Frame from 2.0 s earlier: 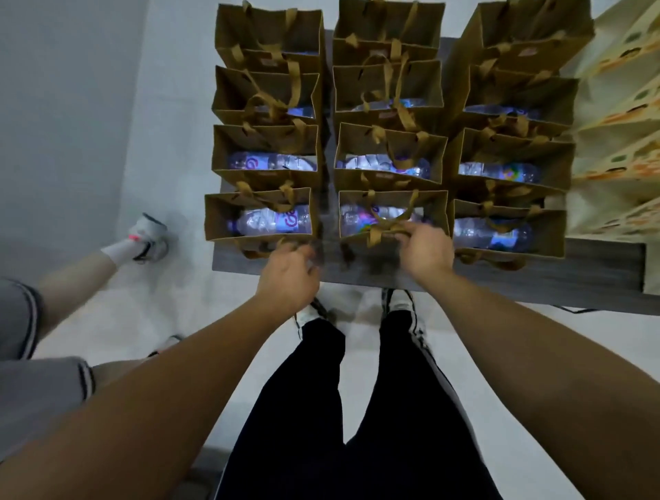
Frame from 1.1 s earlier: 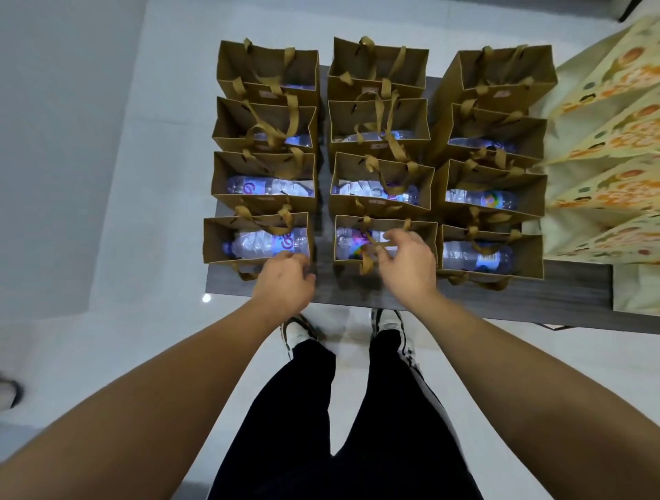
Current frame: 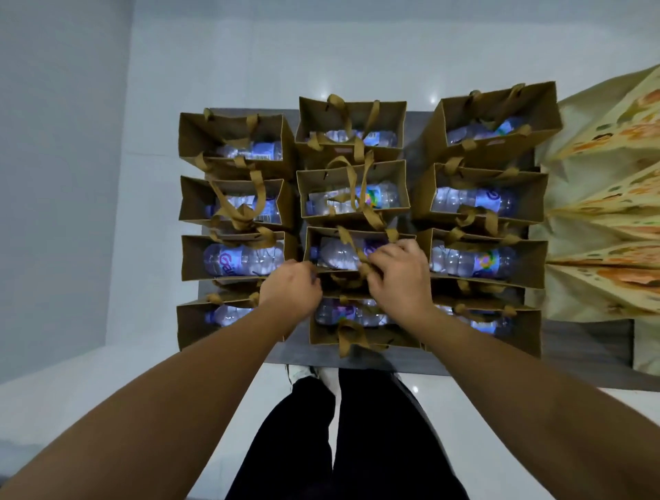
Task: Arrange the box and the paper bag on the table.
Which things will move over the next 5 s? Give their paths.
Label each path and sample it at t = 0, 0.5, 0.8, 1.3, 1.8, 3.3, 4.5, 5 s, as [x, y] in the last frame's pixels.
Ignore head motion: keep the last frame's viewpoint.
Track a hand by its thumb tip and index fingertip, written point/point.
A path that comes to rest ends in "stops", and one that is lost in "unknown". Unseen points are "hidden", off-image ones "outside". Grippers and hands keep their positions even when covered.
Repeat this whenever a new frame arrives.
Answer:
brown paper bag with water bottle: [356, 250] [358, 266] [315, 277] outside outside outside [218, 103] [199, 70]
brown paper bag with water bottle: [235, 142] [235, 142] [235, 142] [235, 142] [235, 142] [90, 62] [352, 159] [320, 121]
left hand: [317, 276]/[313, 277] [352, 266]/[361, 258] [312, 248]/[314, 263] outside outside outside outside outside
right hand: [365, 264]/[369, 265] [350, 243]/[362, 257] [321, 222]/[332, 250] [28, 237]/[48, 160] [179, 204]/[181, 185] outside [379, 77]/[381, 94] [344, 22]/[333, 30]

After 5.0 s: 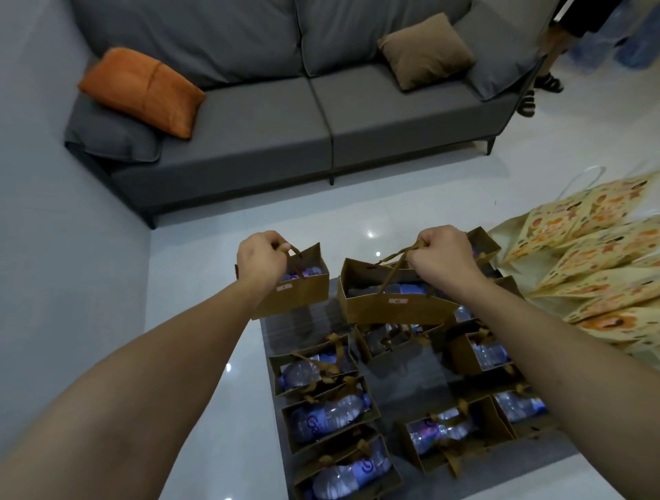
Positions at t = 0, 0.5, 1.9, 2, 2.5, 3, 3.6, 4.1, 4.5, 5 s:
brown paper bag with water bottle: [291, 283] [307, 311] [296, 321] stops
brown paper bag with water bottle: [395, 294] [392, 305] [420, 366] [419, 365] [431, 361] stops
brown paper bag with water bottle: [330, 412] [330, 412] [330, 412] [330, 412] [330, 412] [330, 412] [332, 410] [327, 405] stops
brown paper bag with water bottle: [346, 472] [346, 472] [346, 472] [346, 472] [346, 472] [346, 472] [346, 472] [346, 472] [346, 482] [343, 485]
left hand: [283, 242]/[285, 242] [287, 293]/[292, 294] [397, 327]/[391, 321] [394, 332]/[390, 328] [349, 355]/[347, 349] [282, 401]/[273, 384] [313, 432]/[307, 420] [315, 414]/[316, 415] [316, 410]/[317, 413] [317, 422]/[317, 421]
right hand: [415, 255]/[421, 262] [412, 272]/[419, 278] [438, 360]/[439, 360] [437, 353]/[439, 351] [401, 369]/[393, 336] [342, 368]/[341, 368] [334, 356]/[333, 354] [359, 406]/[356, 402] outside/[353, 489] [354, 426]/[340, 404]

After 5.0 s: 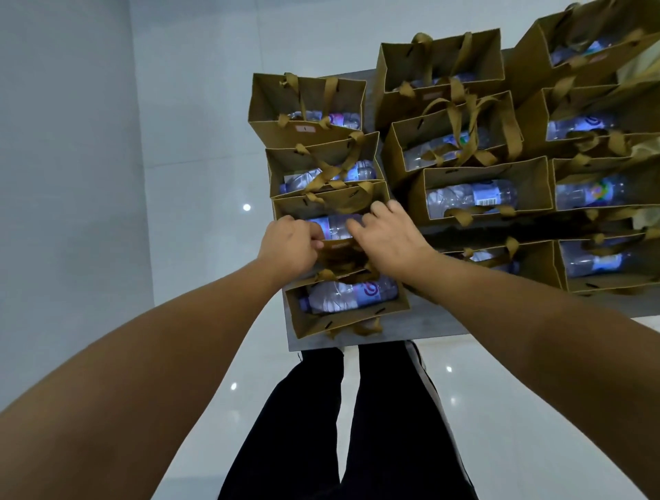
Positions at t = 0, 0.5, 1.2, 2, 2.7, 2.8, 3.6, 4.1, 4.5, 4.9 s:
brown paper bag with water bottle: [324, 165] [324, 165] [324, 165] [326, 171] [330, 169] [320, 175] [176, 219] [229, 245] [304, 234] [312, 240]
brown paper bag with water bottle: [332, 220] [335, 221] [338, 242] [334, 237] [330, 232] [325, 231] [312, 187] [308, 164] [316, 163] [328, 169]
left hand: [320, 234]/[321, 235] [313, 218]/[315, 223] [315, 222]/[315, 227] [354, 210]/[340, 149] [328, 151]/[315, 167] [324, 142]/[310, 161] [159, 180]/[138, 202] [224, 223]/[204, 243] [310, 230]/[294, 242] [285, 76]/[277, 108]
right hand: [365, 246]/[351, 221] [364, 215]/[349, 210] [351, 239]/[343, 233] [350, 244]/[356, 242] [328, 237]/[320, 218] [328, 230]/[317, 216] [309, 162]/[290, 158] [316, 154]/[306, 125] [349, 147]/[348, 122] [353, 98]/[363, 97]

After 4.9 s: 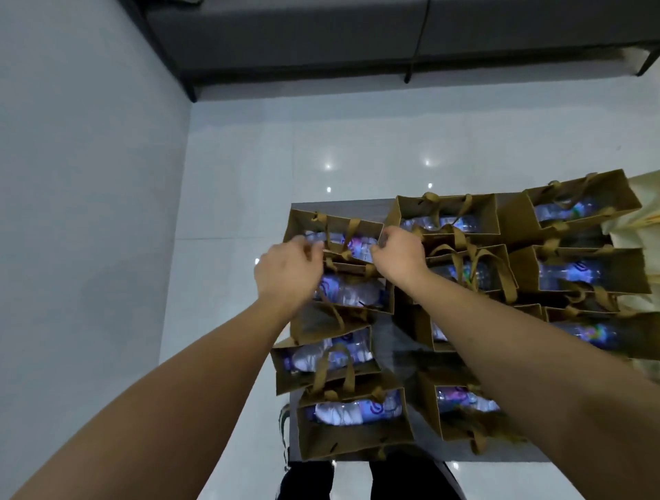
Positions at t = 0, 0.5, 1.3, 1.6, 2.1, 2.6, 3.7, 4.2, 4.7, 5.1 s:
brown paper bag with water bottle: [354, 418] [354, 418] [354, 418] [354, 418] [352, 418] [348, 427] [361, 430] stops
brown paper bag with water bottle: [464, 407] [464, 407] [464, 407] [464, 407] [464, 407] [464, 407] [491, 396] [501, 411] stops
brown paper bag with water bottle: [618, 409] [618, 409] [618, 409] [618, 409] [618, 409] [618, 409] [618, 409] [596, 399] [607, 407] [604, 413]
brown paper bag with water bottle: [603, 332] [603, 332] [603, 332] [603, 332] [603, 332] [603, 332] [603, 332] [603, 332] [603, 332] [588, 332]
left hand: [320, 237]/[309, 254] [292, 232]/[295, 230] [292, 284]/[292, 283] [294, 290]/[282, 281] [327, 430]/[327, 421] [323, 439]/[330, 434] [466, 428]/[459, 415] [565, 440]/[565, 426] [573, 436]/[572, 425] [578, 388]/[576, 367]
right hand: [372, 245]/[380, 242] [384, 224]/[384, 217] [391, 267]/[390, 267] [383, 274]/[384, 263] [379, 444]/[369, 433] [364, 444]/[363, 435] [521, 415]/[514, 412] [651, 457]/[638, 434] [659, 449]/[640, 433] [633, 361]/[614, 350]

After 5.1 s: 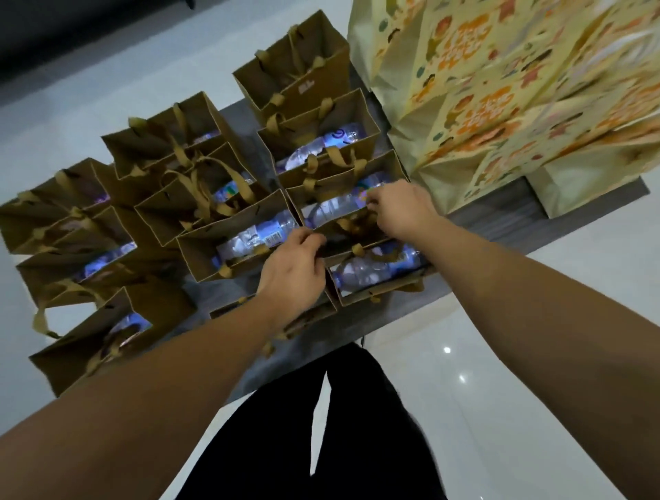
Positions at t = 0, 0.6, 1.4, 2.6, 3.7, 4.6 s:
brown paper bag with water bottle: [294, 70] [294, 70] [294, 70] [293, 76] hidden outside
left hand: [319, 255]/[323, 235] [308, 206]/[311, 191] [314, 178]/[311, 167] [261, 169]/[258, 157] unknown
right hand: [376, 205]/[367, 202] [364, 141]/[359, 134] [332, 107]/[337, 106] [310, 57]/[312, 59] unknown

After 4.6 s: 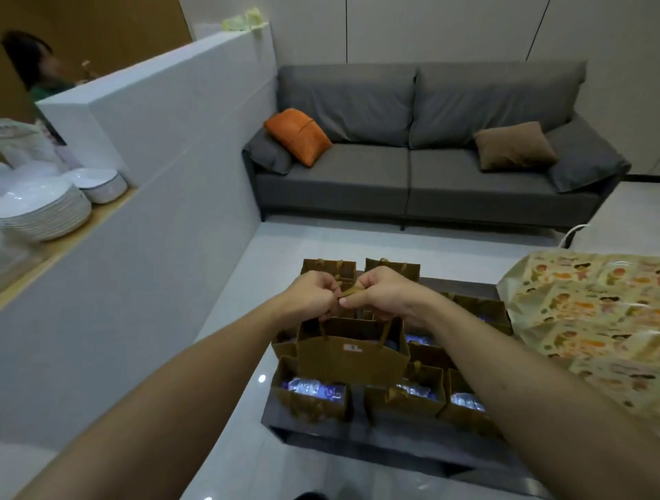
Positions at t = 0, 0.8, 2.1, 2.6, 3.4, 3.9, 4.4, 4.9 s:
brown paper bag with water bottle: [287, 343] [306, 334] [318, 349] [316, 346] [269, 300] [237, 265] [229, 271] [264, 271]
brown paper bag with water bottle: [353, 350] [314, 352] [318, 317] [319, 315] [295, 308] [285, 308] [294, 319] [295, 322]
left hand: [336, 307]/[341, 304] [278, 339]/[280, 337] [298, 339]/[297, 334] [301, 315]/[302, 312] [264, 257]/[268, 252] [227, 210]/[231, 205] [223, 213]/[224, 205] [269, 216]/[272, 207]
right hand: [341, 304]/[354, 305] [321, 339]/[323, 336] [330, 318]/[333, 319] [329, 311]/[334, 316] [311, 283]/[312, 284] [291, 292]/[290, 290] [298, 305]/[293, 302] [261, 259]/[286, 221]

